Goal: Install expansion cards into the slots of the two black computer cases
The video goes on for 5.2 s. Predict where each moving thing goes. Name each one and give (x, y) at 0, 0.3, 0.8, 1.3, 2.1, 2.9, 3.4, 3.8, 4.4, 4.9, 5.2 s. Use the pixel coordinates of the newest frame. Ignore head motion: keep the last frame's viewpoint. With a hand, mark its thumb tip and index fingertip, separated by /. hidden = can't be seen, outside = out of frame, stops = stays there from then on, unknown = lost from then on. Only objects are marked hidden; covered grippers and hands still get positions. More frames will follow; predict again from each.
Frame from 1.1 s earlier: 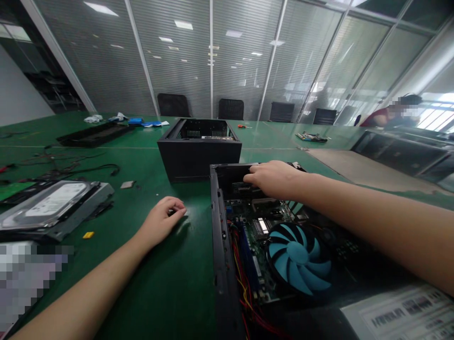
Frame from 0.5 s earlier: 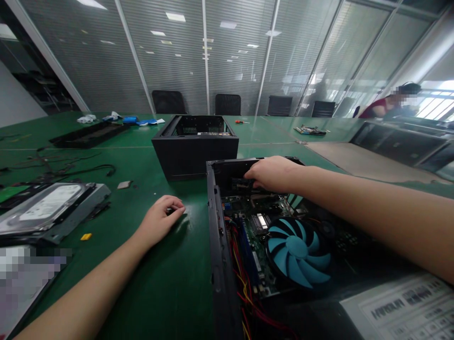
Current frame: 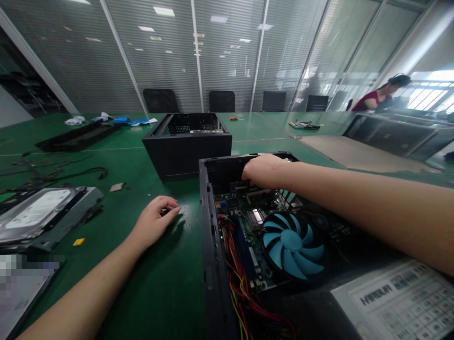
black computer case with blue fan: (294, 250) (294, 250) (294, 250) (294, 250) (294, 250) (294, 250) (294, 250) (294, 250) (313, 254) (308, 189) (296, 158)
right hand: (253, 181)/(249, 183) (254, 181)/(249, 181) (254, 181)/(250, 179) (259, 178)/(254, 176) (255, 179)/(251, 179) (253, 179)/(247, 182) (251, 183)/(244, 180) outside outside (307, 215)/(301, 200) (290, 160)/(291, 144)

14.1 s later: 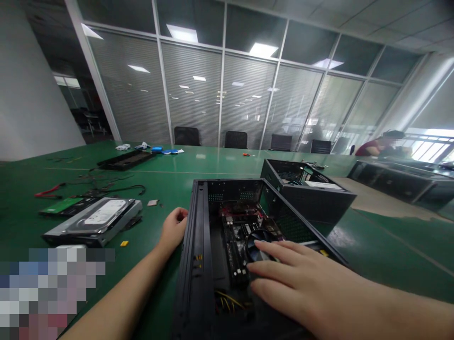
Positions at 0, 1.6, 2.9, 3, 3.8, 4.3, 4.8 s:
black computer case with blue fan: (305, 192) (297, 191) (290, 258) (289, 268) stops
black computer case with dark fan: (245, 255) (225, 171) stops
right hand: (284, 337)/(251, 296) (283, 189)/(289, 194) unknown

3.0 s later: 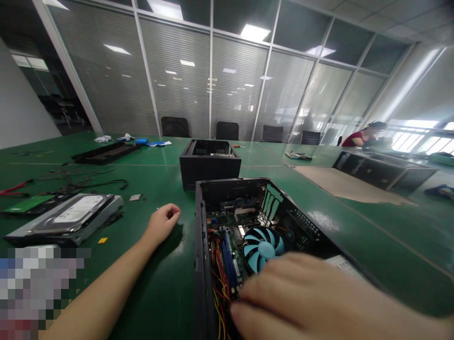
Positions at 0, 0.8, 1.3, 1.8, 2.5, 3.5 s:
left hand: (180, 214)/(179, 215) (185, 221)/(187, 221) (187, 221)/(188, 221) (187, 221)/(189, 221) (188, 220)/(188, 221) (205, 241)/(215, 248)

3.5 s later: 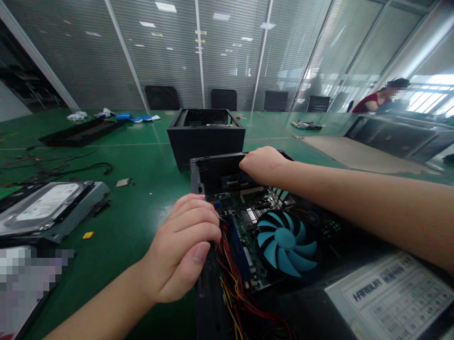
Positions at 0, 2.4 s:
black computer case with blue fan: (287, 247) (308, 186)
left hand: (207, 249)/(222, 250) (257, 161)/(257, 159)
right hand: (252, 169)/(249, 173) (322, 208)/(319, 196)

